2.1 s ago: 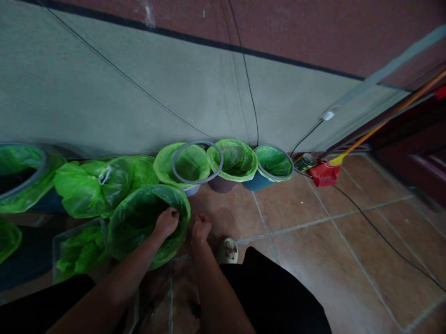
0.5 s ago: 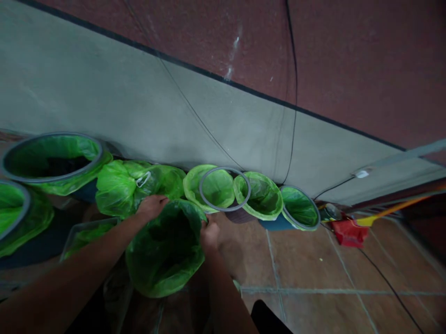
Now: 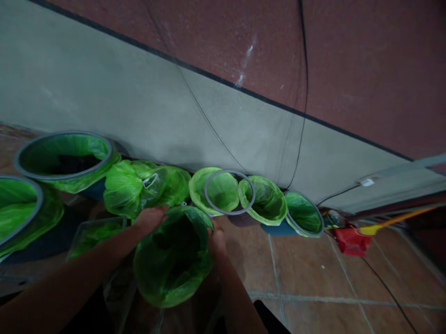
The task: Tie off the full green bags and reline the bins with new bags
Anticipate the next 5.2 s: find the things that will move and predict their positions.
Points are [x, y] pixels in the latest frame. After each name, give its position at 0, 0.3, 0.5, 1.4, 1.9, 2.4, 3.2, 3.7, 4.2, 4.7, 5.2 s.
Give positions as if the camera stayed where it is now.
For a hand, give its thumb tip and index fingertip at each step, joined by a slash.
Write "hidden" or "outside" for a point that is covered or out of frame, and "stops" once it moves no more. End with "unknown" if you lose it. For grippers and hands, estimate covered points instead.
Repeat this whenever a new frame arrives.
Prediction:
green bin liner bag: [174, 256] [175, 255] [173, 256] [177, 256] [177, 250] [175, 245] [176, 243] [171, 244] [178, 256] [181, 250] [180, 253]
left hand: [165, 218]/[166, 213] [184, 202]/[178, 194] [192, 200]/[187, 209] [164, 245]/[169, 234] [148, 288]/[159, 283] [144, 270]/[149, 270] [156, 291]/[161, 293] [162, 295]/[167, 296] [133, 290]/[148, 276] [156, 274]/[155, 279] [153, 275]/[163, 269]
right hand: [210, 229]/[209, 222] [214, 213]/[212, 215] [206, 208]/[204, 213] [208, 252]/[203, 246] [184, 289]/[180, 285] [198, 277]/[190, 276] [179, 289]/[179, 288] [174, 292]/[171, 290] [187, 307]/[181, 292] [184, 298]/[178, 292] [186, 301]/[183, 287]

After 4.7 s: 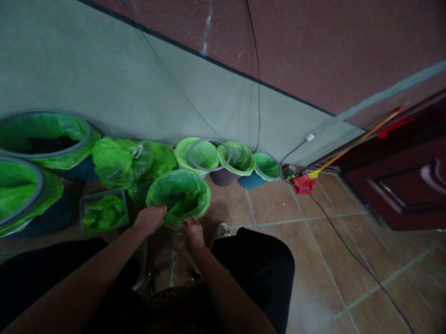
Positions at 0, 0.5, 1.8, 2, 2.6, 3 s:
left hand: [163, 213]/[163, 218] [162, 211]/[167, 209] [157, 220]/[169, 214] [162, 214]/[165, 219] [159, 211]/[163, 208] [161, 206]/[164, 203]

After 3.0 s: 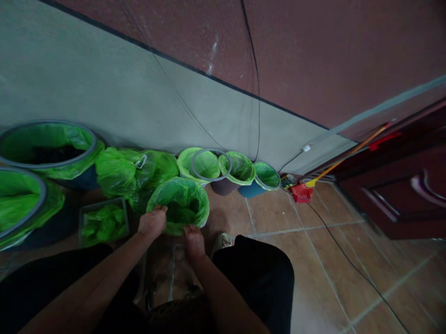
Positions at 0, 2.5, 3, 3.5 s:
green bin liner bag: [178, 205] [175, 214] stops
gray plastic bin rim ring: [210, 165] [176, 205] [178, 210] [177, 212]
right hand: [185, 234]/[182, 231] [199, 211]/[199, 215] [199, 216]/[199, 224] [203, 220]/[202, 221]

